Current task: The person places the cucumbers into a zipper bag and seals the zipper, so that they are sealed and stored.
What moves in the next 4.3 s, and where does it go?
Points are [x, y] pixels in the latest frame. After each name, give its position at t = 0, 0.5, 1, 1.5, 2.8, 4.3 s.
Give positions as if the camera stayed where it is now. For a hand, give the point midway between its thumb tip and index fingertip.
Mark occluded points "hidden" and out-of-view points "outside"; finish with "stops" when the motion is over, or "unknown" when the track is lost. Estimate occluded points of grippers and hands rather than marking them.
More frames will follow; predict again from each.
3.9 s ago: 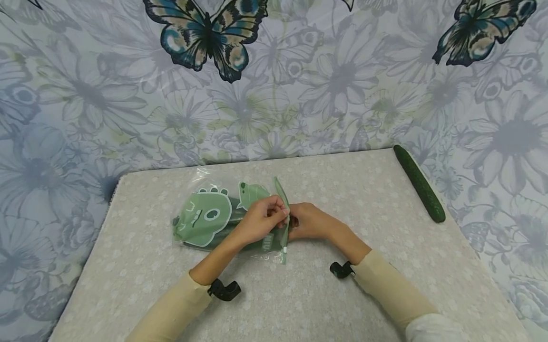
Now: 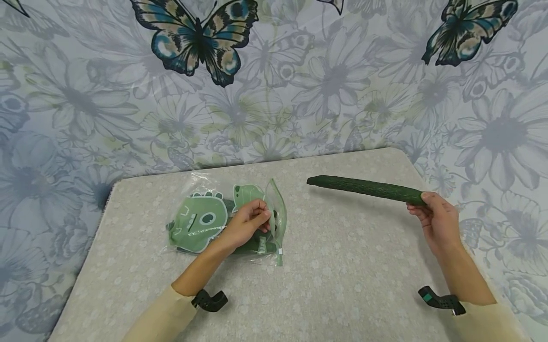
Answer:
long dark green cucumber: [370, 188] [348, 197] [330, 202] [324, 209] [269, 202] [232, 197]
right hand: [412, 196] [390, 200] [368, 201] [364, 207] [297, 205] [271, 200]

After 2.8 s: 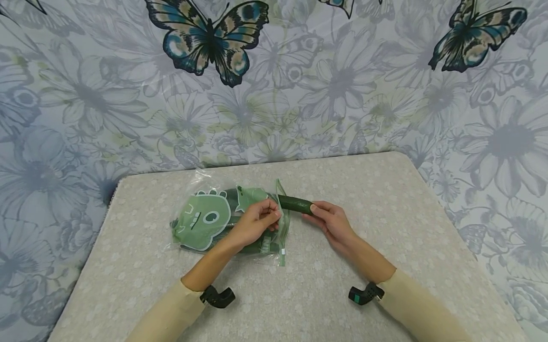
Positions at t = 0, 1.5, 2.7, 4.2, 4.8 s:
long dark green cucumber: [274, 201] [238, 196] [232, 196] stops
left hand: [274, 215] [271, 210] [278, 205] [250, 254] [255, 253]
right hand: [301, 206] [276, 200] [294, 212] [279, 250] [274, 245]

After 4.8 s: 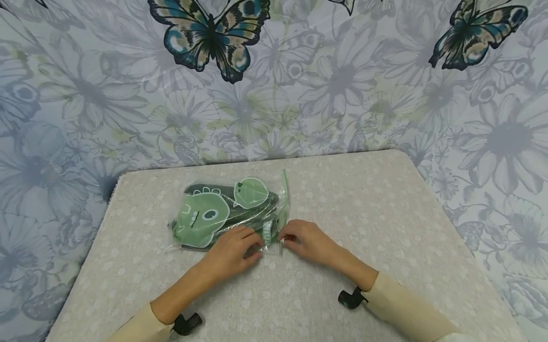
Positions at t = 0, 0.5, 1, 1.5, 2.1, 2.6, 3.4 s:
left hand: [255, 250] [253, 234] [257, 229] [259, 232] [260, 237] [259, 240] [260, 232]
right hand: [274, 241] [267, 231] [268, 226] [274, 225] [276, 220] [281, 212] [286, 188]

